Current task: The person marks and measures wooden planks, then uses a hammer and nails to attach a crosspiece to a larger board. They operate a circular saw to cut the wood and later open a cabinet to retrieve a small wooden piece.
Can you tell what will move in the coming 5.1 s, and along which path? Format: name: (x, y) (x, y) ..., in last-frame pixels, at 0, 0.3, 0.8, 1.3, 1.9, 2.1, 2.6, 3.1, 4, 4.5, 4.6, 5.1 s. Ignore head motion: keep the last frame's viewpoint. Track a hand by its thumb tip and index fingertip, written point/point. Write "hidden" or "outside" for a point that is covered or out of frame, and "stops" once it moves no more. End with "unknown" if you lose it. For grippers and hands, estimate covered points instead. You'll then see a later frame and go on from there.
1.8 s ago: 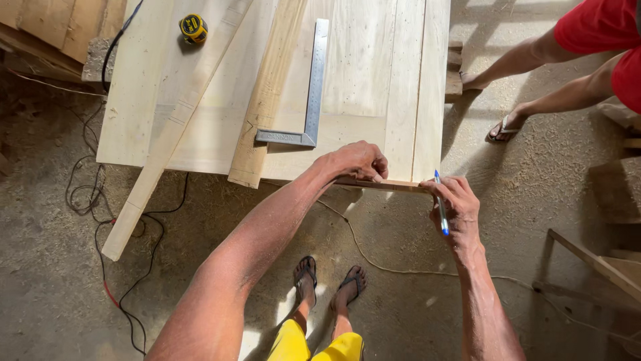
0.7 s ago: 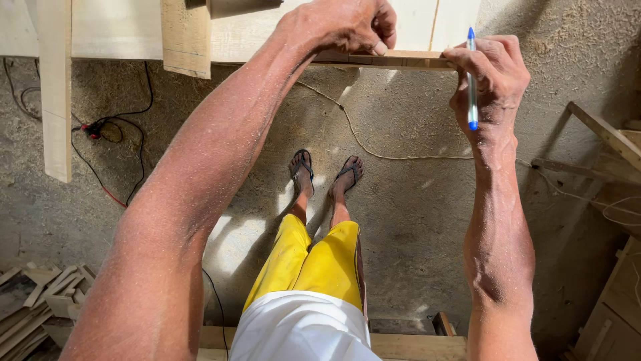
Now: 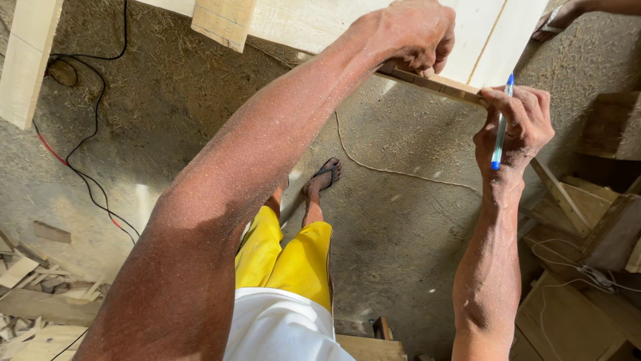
blue ballpoint pen: (503, 121) (508, 122) (521, 162) (474, 152) (470, 144) (469, 144) (470, 144) (471, 144) (487, 127) (533, 131) (573, 156) hidden
short thin wooden stick: (441, 86) (447, 86) (452, 93) (441, 93) (440, 92) (439, 91) (440, 92) (440, 92) (435, 86) (442, 100) stops
left hand: (425, 63)/(432, 68) (427, 64)/(435, 68) (423, 79)/(429, 77) (413, 82)/(418, 73) (411, 80)/(416, 71) (409, 81)/(415, 71) (408, 82)/(416, 71) (409, 81)/(418, 70) (417, 69)/(417, 63) (416, 48)/(420, 44) (390, 36)/(396, 27) outside
right hand: (493, 102)/(486, 98) (496, 97)/(490, 96) (528, 135)/(525, 104) (467, 128)/(468, 124) (461, 120)/(469, 117) (461, 119)/(469, 117) (461, 119)/(469, 117) (461, 119)/(470, 117) (480, 98)/(489, 92) (540, 100)/(530, 87) (585, 122)/(569, 99) unknown

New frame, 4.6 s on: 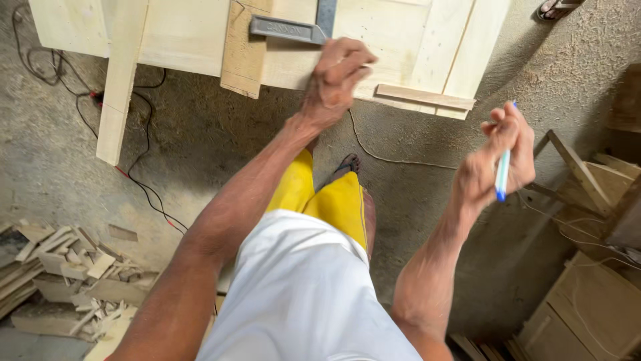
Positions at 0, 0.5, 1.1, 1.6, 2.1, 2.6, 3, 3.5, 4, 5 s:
blue ballpoint pen: (505, 155) (391, 238) (368, 198) (355, 196) (399, 167) (397, 139) (393, 141) (387, 143) (390, 148) outside
steel try square: (319, 24) outside (400, 115) (394, 121) (394, 129) (394, 129) (391, 132) (390, 134) (391, 132) outside
long wooden plank with small end block: (244, 50) (244, 50) (244, 50) (244, 50) (244, 50) (244, 50) (244, 50) (244, 50) (244, 50) (253, 16)
left hand: (366, 61)/(370, 53) (293, 10)/outside (405, 78)/(401, 70) (398, 100)/(409, 75) (396, 99)/(403, 76) (399, 99)/(404, 77) (398, 101)/(403, 80) (401, 102)/(406, 81) (399, 102)/(404, 81) (276, 73)/(233, 47)
right hand: (505, 131)/(503, 108) (375, 127)/(397, 100) (400, 166)/(397, 165) (391, 176)/(393, 162) (447, 147)/(448, 132) (435, 121)/(442, 112) (428, 126)/(435, 115) (422, 128)/(428, 121) (425, 133)/(430, 129) outside

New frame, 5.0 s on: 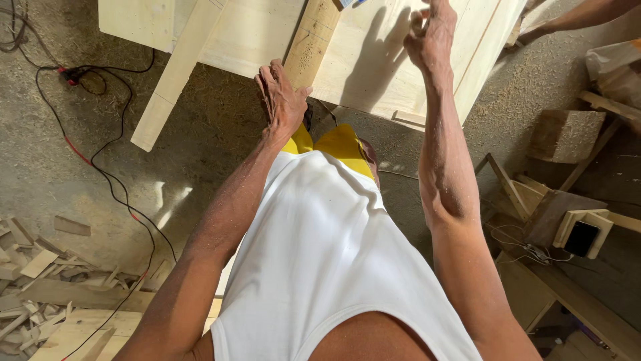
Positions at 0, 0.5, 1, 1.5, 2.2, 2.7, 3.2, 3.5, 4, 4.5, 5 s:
short thin wooden stick: (411, 119) (405, 112) (440, 61) outside (410, 108) (398, 108) stops
long wooden plank with small end block: (312, 42) outside outside outside (387, 105) (384, 109) (387, 106) (390, 107) (411, 54) outside (395, 92)
left hand: (311, 88)/(278, 61) (351, 107)/(329, 84) (367, 108)/(343, 90) (369, 133)/(348, 115) (377, 131)/(360, 108) (372, 135)/(354, 112) (375, 135)/(357, 111) (375, 143)/(358, 121) (376, 137)/(356, 114) (385, 112)/(365, 89) (387, 113)/(363, 90)
right hand: (417, 19)/outside (424, 119)/(429, 111) (466, 75)/(479, 69) (579, 56)/(605, 29) (442, 128)/(436, 113) (433, 125)/(427, 115) (437, 122)/(430, 113) (437, 122)/(429, 112) (438, 120)/(430, 110) stops

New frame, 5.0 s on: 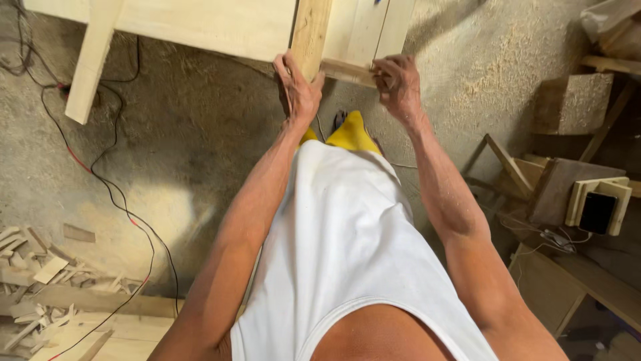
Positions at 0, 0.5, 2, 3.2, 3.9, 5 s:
short thin wooden stick: (349, 69) (349, 69) (338, 67) (342, 66) (376, 54) hidden
long wooden plank with small end block: (311, 35) (310, 49) (299, 39) (301, 62) outside outside
left hand: (323, 71)/(288, 44) (325, 71)/(292, 47) (294, 62)/(275, 55) (303, 59)/(294, 69) (288, 62)/(272, 63) outside
right hand: (374, 74)/(369, 59) (376, 70)/(372, 67) (367, 73)/(364, 71) (366, 66)/(363, 67) (396, 64)/(396, 57) outside

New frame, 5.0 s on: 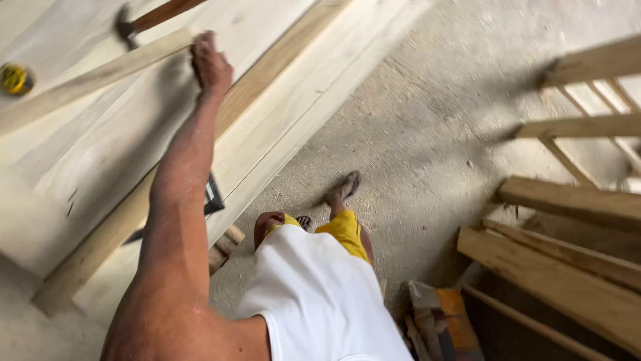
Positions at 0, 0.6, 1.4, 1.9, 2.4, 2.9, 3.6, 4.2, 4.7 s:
short thin wooden stick: hidden (502, 124) outside outside outside outside outside outside outside
long wooden plank with small end block: (245, 90) (245, 90) (245, 90) (245, 90) (245, 90) outside outside outside outside
claw hammer with brown wooden handle: (165, 13) (184, 12) outside outside outside stops
left hand: (222, 41)/(211, 13) (214, 10)/outside unknown
right hand: (386, 291)/(388, 290) (504, 138)/(505, 138) outside outside unknown

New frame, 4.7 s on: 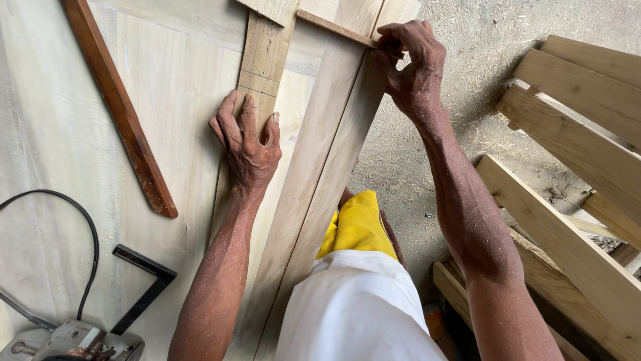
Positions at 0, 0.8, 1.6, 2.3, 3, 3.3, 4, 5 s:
short thin wooden stick: (339, 29) (336, 27) (330, 19) (330, 9) (335, 10) (338, 10) (344, 13) outside
long wooden plank with small end block: (247, 135) (244, 131) (253, 55) (253, 51) (251, 83) (230, 163) (234, 147) (246, 121)
left hand: (274, 118)/(250, 98) (271, 118)/(249, 97) (269, 89)/(254, 72) (273, 71)/(256, 58) (277, 65)/(256, 51) (281, 66)/(254, 48) (285, 71)/(258, 52) (280, 86)/(255, 64)
right hand: (375, 49)/(377, 33) (376, 48)/(375, 41) (376, 47)/(370, 34) (375, 38)/(369, 26) (377, 30)/(368, 19) (374, 21)/(372, 20) (383, 33)/(382, 29) (396, 10)/(395, 1)

